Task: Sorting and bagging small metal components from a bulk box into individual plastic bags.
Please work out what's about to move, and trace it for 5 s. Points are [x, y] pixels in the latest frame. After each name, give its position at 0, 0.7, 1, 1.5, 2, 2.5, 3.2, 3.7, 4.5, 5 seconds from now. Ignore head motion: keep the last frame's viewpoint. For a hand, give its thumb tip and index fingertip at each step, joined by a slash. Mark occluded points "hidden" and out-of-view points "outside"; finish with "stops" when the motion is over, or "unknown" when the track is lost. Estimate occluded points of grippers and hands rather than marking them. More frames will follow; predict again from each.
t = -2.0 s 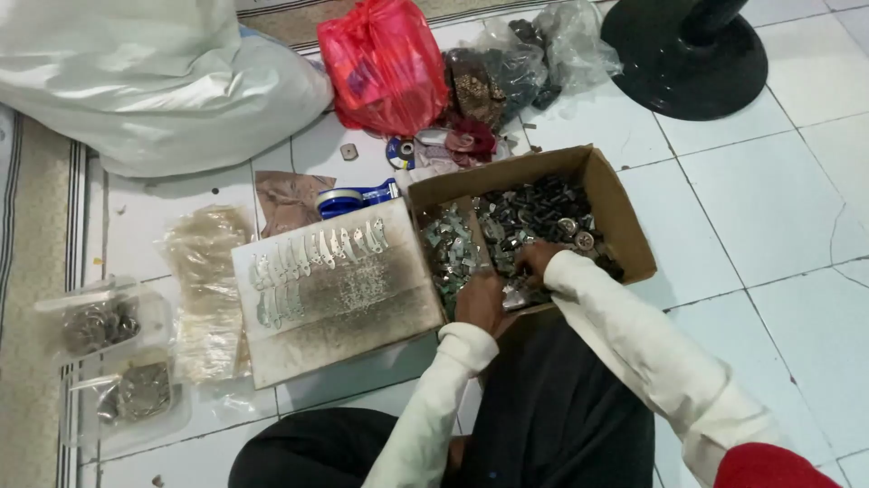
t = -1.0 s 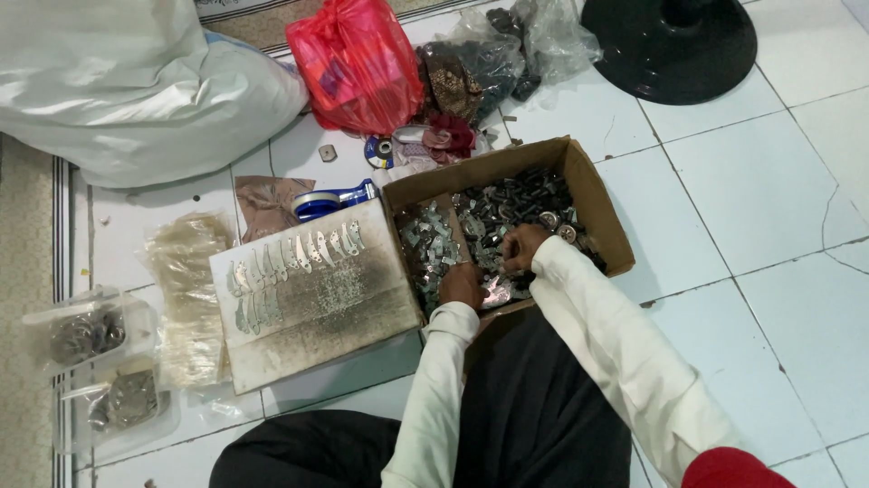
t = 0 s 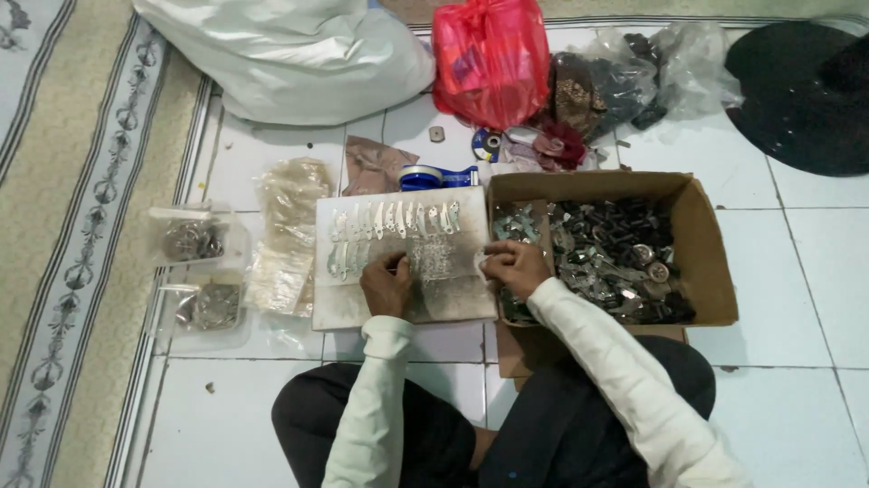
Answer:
curved silver metal plate: [403, 258] [373, 251] stops
curved silver metal plate: [481, 264] [384, 253] stops
curved silver metal plate: hidden hidden hidden hidden hidden hidden [554, 278] [552, 268] [425, 252] [397, 255]
curved silver metal plate: hidden hidden hidden hidden hidden hidden [573, 268] [564, 267] [478, 258] [415, 259]
left hand: [406, 260]/[404, 255] [372, 264]/[372, 257] [376, 270]/[380, 260] [376, 271]/[377, 260] [538, 294]/[537, 291] [546, 301]/[550, 292] [558, 277]/[560, 279] [560, 267]/[557, 264] [428, 258]/[422, 249] [395, 260]/[389, 251]
right hand: [483, 268]/[485, 253] [391, 258]/[389, 242] [393, 261]/[386, 242] [415, 256]/[406, 236] [575, 289]/[571, 277] [564, 295]/[568, 284] [574, 265]/[577, 262] [565, 268]/[566, 264] [484, 269]/[482, 252] [421, 261]/[420, 247]

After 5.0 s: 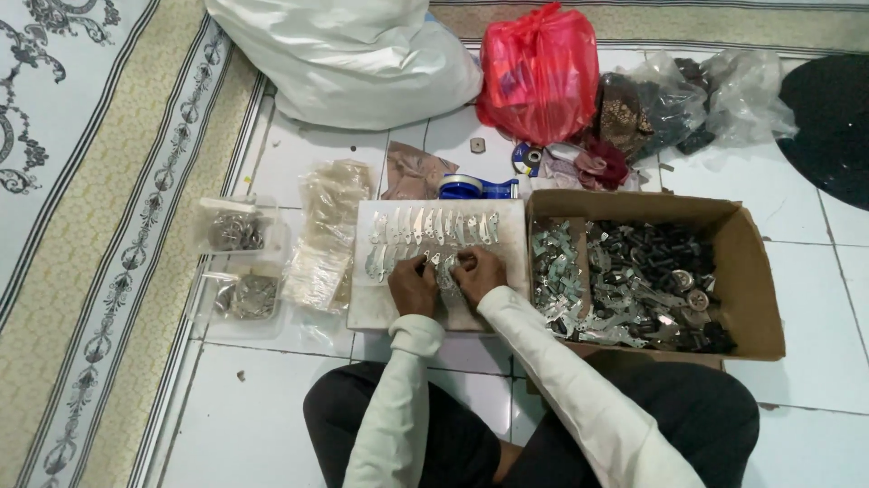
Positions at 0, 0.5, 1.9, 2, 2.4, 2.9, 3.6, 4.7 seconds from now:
curved silver metal plate: hidden hidden hidden hidden hidden [580, 286] [452, 267] [452, 261]
curved silver metal plate: hidden hidden hidden hidden hidden [615, 280] [486, 265] [462, 265]
left hand: [431, 266]/[425, 257] [431, 280]/[435, 271] [578, 315]/[571, 312] [578, 321]/[568, 309] [575, 316]/[571, 313] [578, 291]/[577, 291] [459, 278]/[453, 278] [449, 278]/[451, 272]
right hand: [456, 269]/[456, 256] [452, 273]/[446, 258] [626, 311]/[615, 306] [615, 317]/[605, 309] [599, 300]/[595, 301] [621, 288]/[615, 278] [494, 284]/[494, 272] [467, 273]/[465, 255]

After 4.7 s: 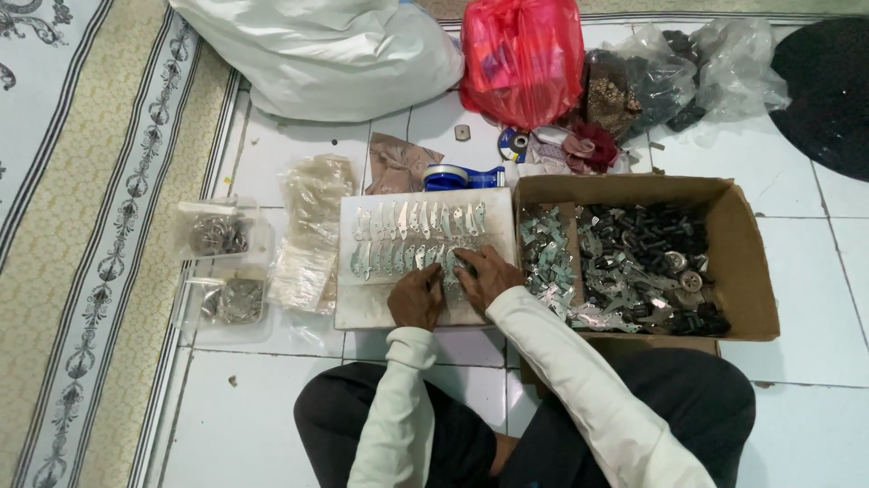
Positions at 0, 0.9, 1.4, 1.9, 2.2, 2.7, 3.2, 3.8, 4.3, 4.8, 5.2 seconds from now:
curved silver metal plate: hidden hidden hidden hidden hidden hidden hidden [583, 304] [453, 273] [449, 259] [461, 258]
curved silver metal plate: hidden hidden hidden hidden hidden hidden [652, 250] [634, 236] [488, 266] [471, 264] [470, 262]
left hand: [439, 275]/[440, 269] [586, 303]/[585, 303] [598, 296]/[596, 302] [605, 294]/[600, 302] [602, 294]/[600, 306] [607, 296]/[605, 309] [612, 306]/[613, 291] [571, 277]/[570, 273] [445, 270]/[445, 269] [451, 267]/[447, 267] [456, 285]/[462, 273]
right hand: [457, 271]/[454, 251] [625, 275]/[616, 276] [607, 277]/[604, 275] [627, 276]/[624, 277] [641, 264]/[635, 257] [641, 259]/[641, 251] [640, 249]/[642, 244] [623, 240]/[627, 226] [487, 271]/[488, 259] [471, 269]/[474, 252] [481, 275]/[478, 260]

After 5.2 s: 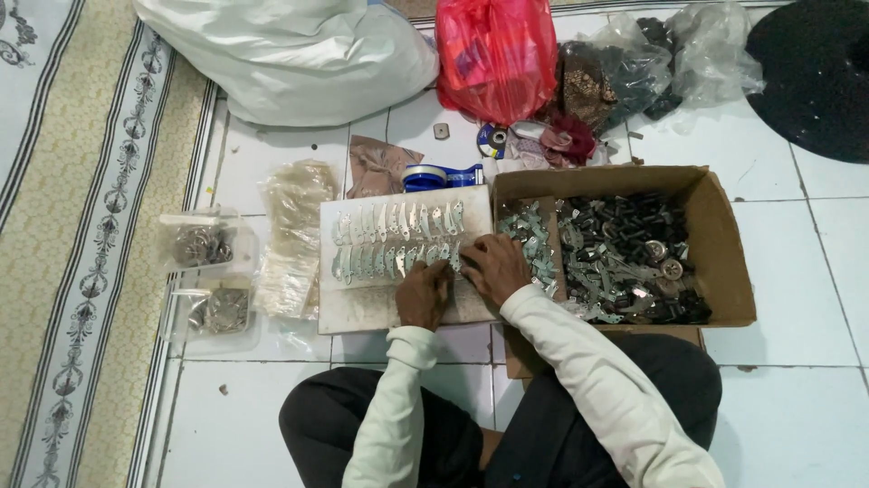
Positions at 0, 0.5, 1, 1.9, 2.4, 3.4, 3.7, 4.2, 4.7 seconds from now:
curved silver metal plate: hidden hidden hidden hidden [573, 266] [463, 252] stops
curved silver metal plate: hidden hidden hidden hidden [611, 248] [495, 263] [480, 251] stops
left hand: [444, 280]/[449, 267] [440, 277]/[443, 264] [554, 290]/[558, 284] [586, 288]/[583, 294] [579, 272]/[575, 273] [466, 265]/[458, 256] [463, 261]/[455, 253] [467, 264]/[464, 261] [465, 264]/[464, 256]
right hand: [468, 269]/[465, 254] [477, 259]/[471, 244] [621, 266]/[614, 258] [612, 267]/[610, 270] [610, 250]/[602, 238] [493, 268]/[494, 254] [475, 262]/[480, 250] [477, 271]/[483, 249] [486, 252]/[489, 230]

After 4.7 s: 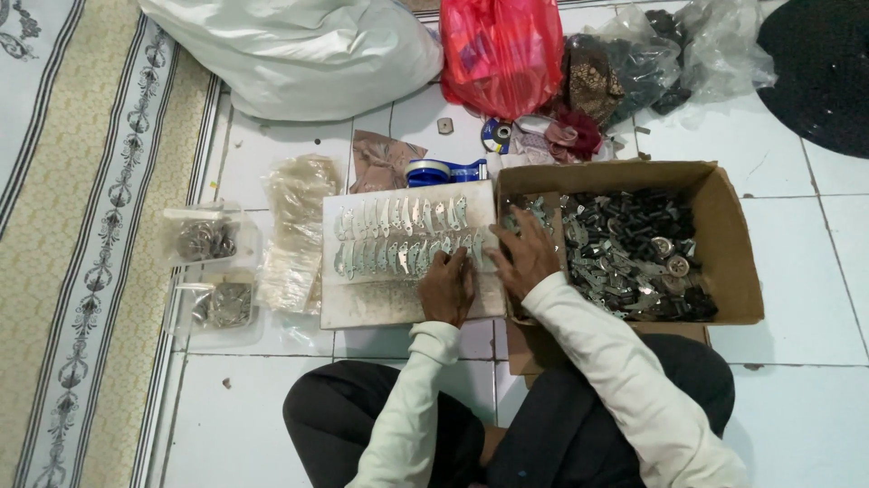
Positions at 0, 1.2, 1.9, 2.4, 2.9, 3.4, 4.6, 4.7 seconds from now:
small clear plastic bag: hidden hidden hidden [290, 275] [283, 282] [262, 277] [449, 320] [450, 319]
left hand: [468, 262]/[467, 254] [569, 275]/[566, 269] [565, 302]/[568, 292] [315, 281]/[309, 288] [295, 288]/[284, 294] [251, 285]/[240, 286] [438, 328]/[447, 295] [430, 319]/[441, 297]
right hand: [489, 250]/[492, 227] [624, 258]/[617, 251] [619, 246]/[616, 235] [606, 226]/[610, 216] [612, 229]/[615, 218] [624, 234]/[627, 219] [472, 301]/[455, 288] [475, 295]/[462, 281]

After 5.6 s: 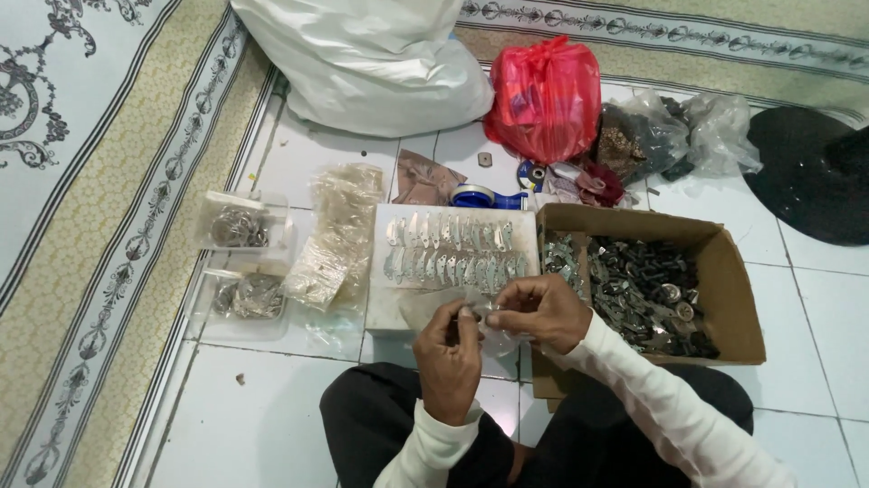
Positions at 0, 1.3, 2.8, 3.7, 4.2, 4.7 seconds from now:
small clear plastic bag: [468, 319] [476, 311] [467, 315] [466, 304] [461, 307] [458, 303]
curved silver metal plate: [508, 235] [508, 235] [508, 235] [510, 234] [516, 227] [465, 295]
left hand: [470, 311]/[479, 307] [479, 309]/[478, 293] [469, 322]/[467, 312] [456, 313]/[454, 304] [454, 310]/[452, 304] [453, 307]/[451, 299]
right hand: [487, 322]/[493, 320] [478, 313]/[491, 305] [491, 320]/[478, 303] [503, 240]/[510, 229] [523, 229]/[522, 232] [471, 300]/[463, 290]

